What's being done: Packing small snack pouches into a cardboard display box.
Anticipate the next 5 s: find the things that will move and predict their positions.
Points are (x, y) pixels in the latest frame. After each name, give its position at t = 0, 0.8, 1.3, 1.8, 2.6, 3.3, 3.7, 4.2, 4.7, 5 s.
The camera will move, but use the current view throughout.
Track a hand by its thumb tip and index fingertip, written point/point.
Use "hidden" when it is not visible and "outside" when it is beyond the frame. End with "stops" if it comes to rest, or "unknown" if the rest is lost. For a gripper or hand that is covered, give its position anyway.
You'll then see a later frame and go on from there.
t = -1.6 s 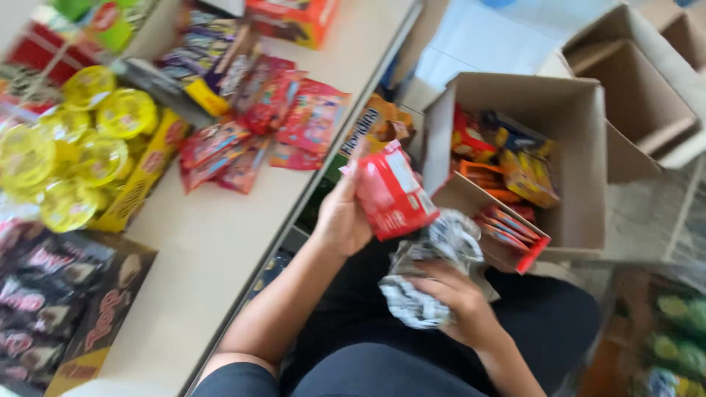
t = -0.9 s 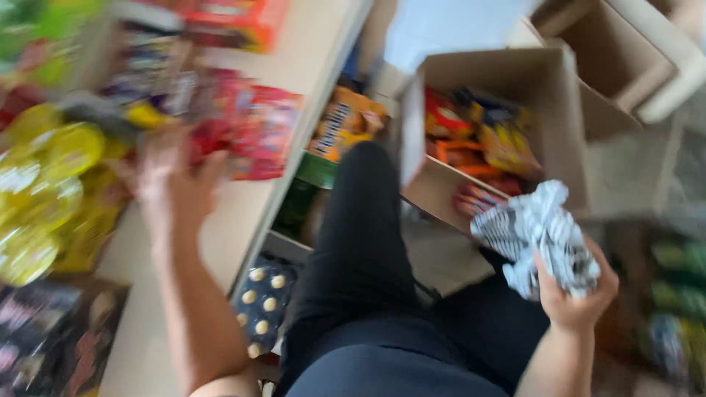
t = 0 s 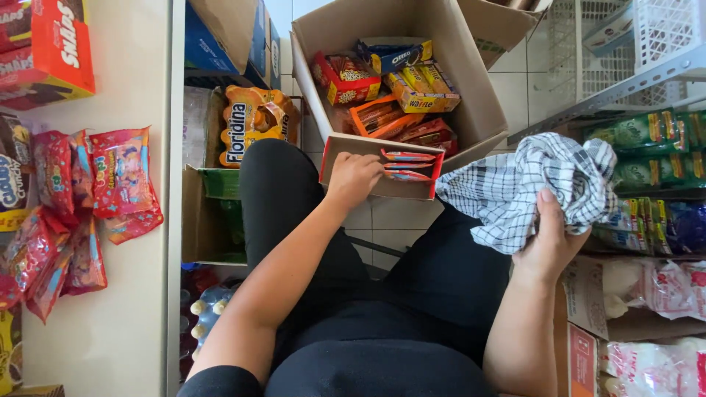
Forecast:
checkered cloth: (532, 190) (427, 227) (455, 184) (397, 169) (358, 215) (310, 233) (418, 174) (453, 177) (519, 177) (528, 188)
red Yupi candy pouch: (406, 175) (395, 192) (339, 186) (356, 215) (334, 160) (249, 188) outside (37, 137) (44, 158) (44, 158)
left hand: (378, 174)/(378, 171) (355, 185)/(352, 181) (317, 189)/(318, 155) (343, 209)/(354, 176) (315, 175)/(358, 170) (229, 192)/(270, 173) (40, 170)/outside (70, 128)/(9, 114) (366, 168)/(364, 155) (375, 167)/(369, 165)
right hand: (546, 194)/(576, 171) (424, 196)/(422, 187) (450, 182)/(455, 164) (387, 178)/(395, 158) (363, 238)/(363, 215) (330, 282)/(307, 253) (417, 183)/(423, 164) (453, 178)/(466, 154) (531, 181)/(559, 161) (538, 189)/(561, 168)

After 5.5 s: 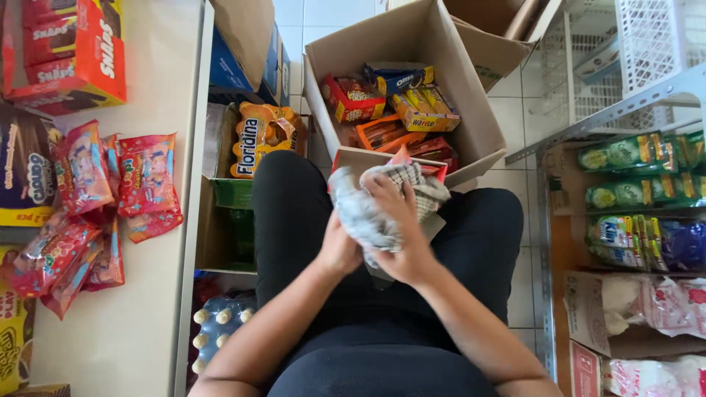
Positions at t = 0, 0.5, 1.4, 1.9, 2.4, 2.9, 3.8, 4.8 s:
checkered cloth: (381, 204) (438, 182) (337, 204) (358, 245) (473, 182) (538, 192) (400, 204) (390, 226)
red Yupi candy pouch: (399, 160) (386, 224) (338, 245) (163, 197) (78, 147) (101, 154) stops
red Yupi candy pouch: hidden hidden hidden hidden hidden (414, 168) (417, 173) (369, 186)
left hand: (362, 202)/(366, 191) (356, 218)/(363, 217) (327, 192)/(349, 176) (147, 180)/(147, 153) (115, 137)/(69, 129) (382, 173)/(387, 162) (369, 191)/(383, 174) (350, 192)/(375, 184)
right hand: (373, 233)/(384, 192) (438, 186)/(434, 167) (339, 230)/(327, 199) (377, 267)/(371, 239) (472, 195)/(484, 181) (538, 201)/(565, 189) (376, 222)/(380, 188) (378, 259)/(373, 243)

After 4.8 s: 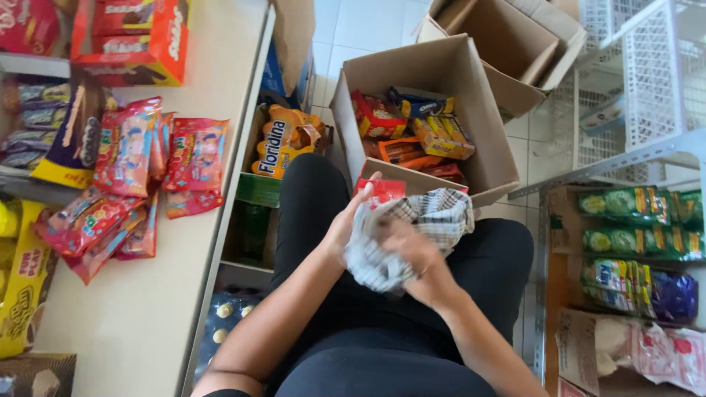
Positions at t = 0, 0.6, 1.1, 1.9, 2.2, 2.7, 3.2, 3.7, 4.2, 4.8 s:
checkered cloth: (403, 234) (347, 225) (423, 215) (505, 210) (480, 213) (473, 208) (512, 202) (465, 191) (402, 222) (410, 190)
red cardboard Yupi display box: (413, 183) (413, 183) (413, 183) (413, 183) (406, 195) (412, 198) (420, 176) (424, 163) (430, 177) (438, 157)
red Yupi candy pouch: (381, 194) (321, 181) (38, 153) (159, 163) stops
left hand: (362, 198)/(386, 193) (302, 176)/(325, 154) (71, 168)/(21, 135) (364, 156)/(344, 128) (365, 174)/(354, 157) (375, 180)/(363, 167) (382, 186)/(372, 162) (383, 192)/(374, 159) (376, 186)/(375, 160) (374, 184)/(376, 152)
right hand: (386, 265)/(385, 248) (346, 266)/(323, 243) (430, 235)/(437, 204) (538, 196)/(524, 185) (501, 198)/(485, 195) (487, 194)/(478, 192) (502, 199)/(514, 193) (441, 167)/(452, 149) (381, 191)/(380, 188) (409, 161)/(412, 151)

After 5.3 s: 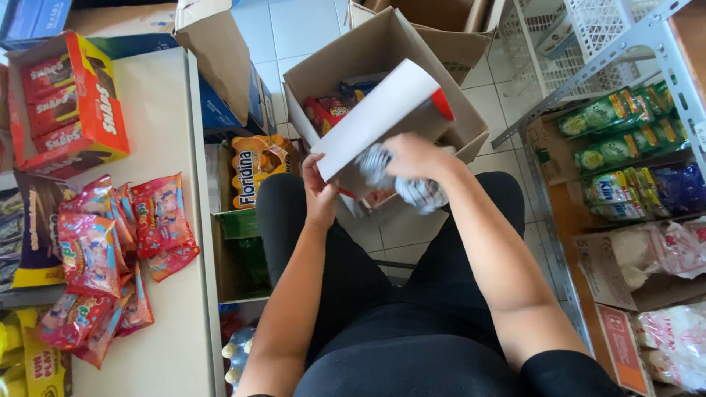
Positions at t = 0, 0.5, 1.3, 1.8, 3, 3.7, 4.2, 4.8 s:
checkered cloth: (403, 179) (401, 192) (467, 144) (476, 152) (415, 187) (396, 171) (432, 247) (462, 146)
red cardboard Yupi display box: (381, 135) (380, 136) (397, 154) (408, 152) (321, 198) (377, 224) (406, 164) (294, 181)
left hand: (337, 183)/(322, 157) (336, 183)/(320, 157) (359, 199)/(345, 168) (360, 192)/(354, 155) (294, 184)/(308, 160) (360, 191)/(357, 155) (352, 180)/(362, 160) (277, 224)/(269, 188)
right hand: (392, 174)/(385, 170) (369, 203)/(357, 198) (466, 125)/(472, 107) (468, 149)/(468, 116) (403, 210)/(412, 173) (391, 197)/(385, 155) (427, 211)/(423, 197) (440, 147)/(458, 122)

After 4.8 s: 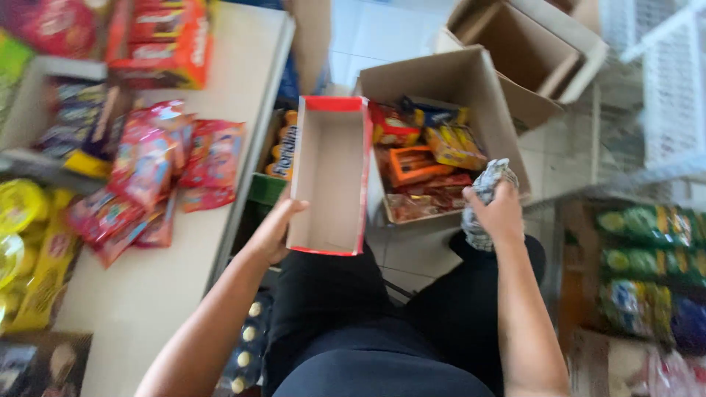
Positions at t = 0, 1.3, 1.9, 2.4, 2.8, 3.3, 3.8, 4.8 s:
checkered cloth: (488, 201) (454, 215) (372, 195) stops
red cardboard Yupi display box: (330, 174) (359, 179) (373, 176) (378, 176) (366, 176) (367, 183) (370, 190) (372, 191)
red Yupi candy pouch: (143, 165) (143, 165) (212, 165) (268, 164) (312, 164) (311, 181) (314, 183) (321, 179)
left hand: (304, 206)/(305, 172) (291, 178)/(299, 164) (306, 171)/(314, 158) (306, 170)/(319, 161) (294, 165)/(316, 167) (298, 170)/(317, 171) (305, 174)/(321, 174) (306, 178)/(326, 179)
right hand: (467, 194)/(490, 179) (434, 180)/(426, 161) (223, 158)/(221, 151) (225, 152)/(220, 144) (326, 171)/(328, 156) (316, 192)/(319, 176) (319, 190)/(318, 183) (343, 177)/(351, 167)

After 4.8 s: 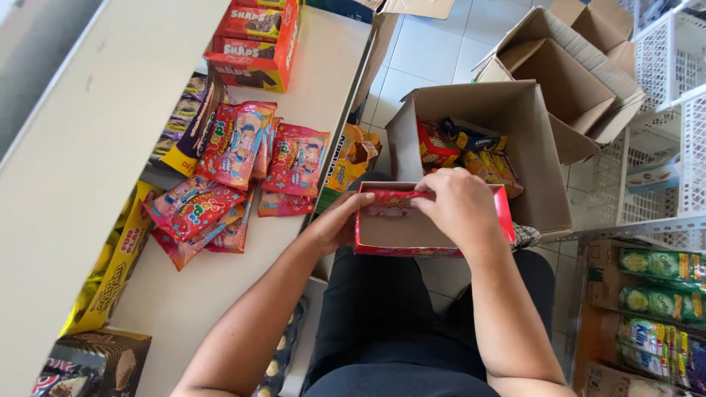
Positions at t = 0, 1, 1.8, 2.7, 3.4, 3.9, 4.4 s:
red Yupi candy pouch: (395, 203) (384, 202) (378, 200) (386, 188) hidden hidden hidden
red Yupi candy pouch: (296, 160) (296, 160) (436, 195) (388, 211) (379, 214) (397, 204) hidden
red Yupi candy pouch: (286, 203) (286, 203) (286, 203) (286, 203) (286, 203) (320, 144) (379, 213)
left hand: (369, 196)/(381, 198) (367, 196)/(379, 199) (359, 192)/(378, 201) (360, 191)/(377, 201) (366, 190)/(381, 192) (367, 191)/(382, 199) (355, 186)/(377, 197)
right hand: (414, 202)/(422, 193) (307, 168)/(304, 116) (461, 178)/(464, 169) (417, 205)/(422, 191) (291, 179)/(321, 165) (348, 118)/(356, 113) (399, 208)/(389, 203)

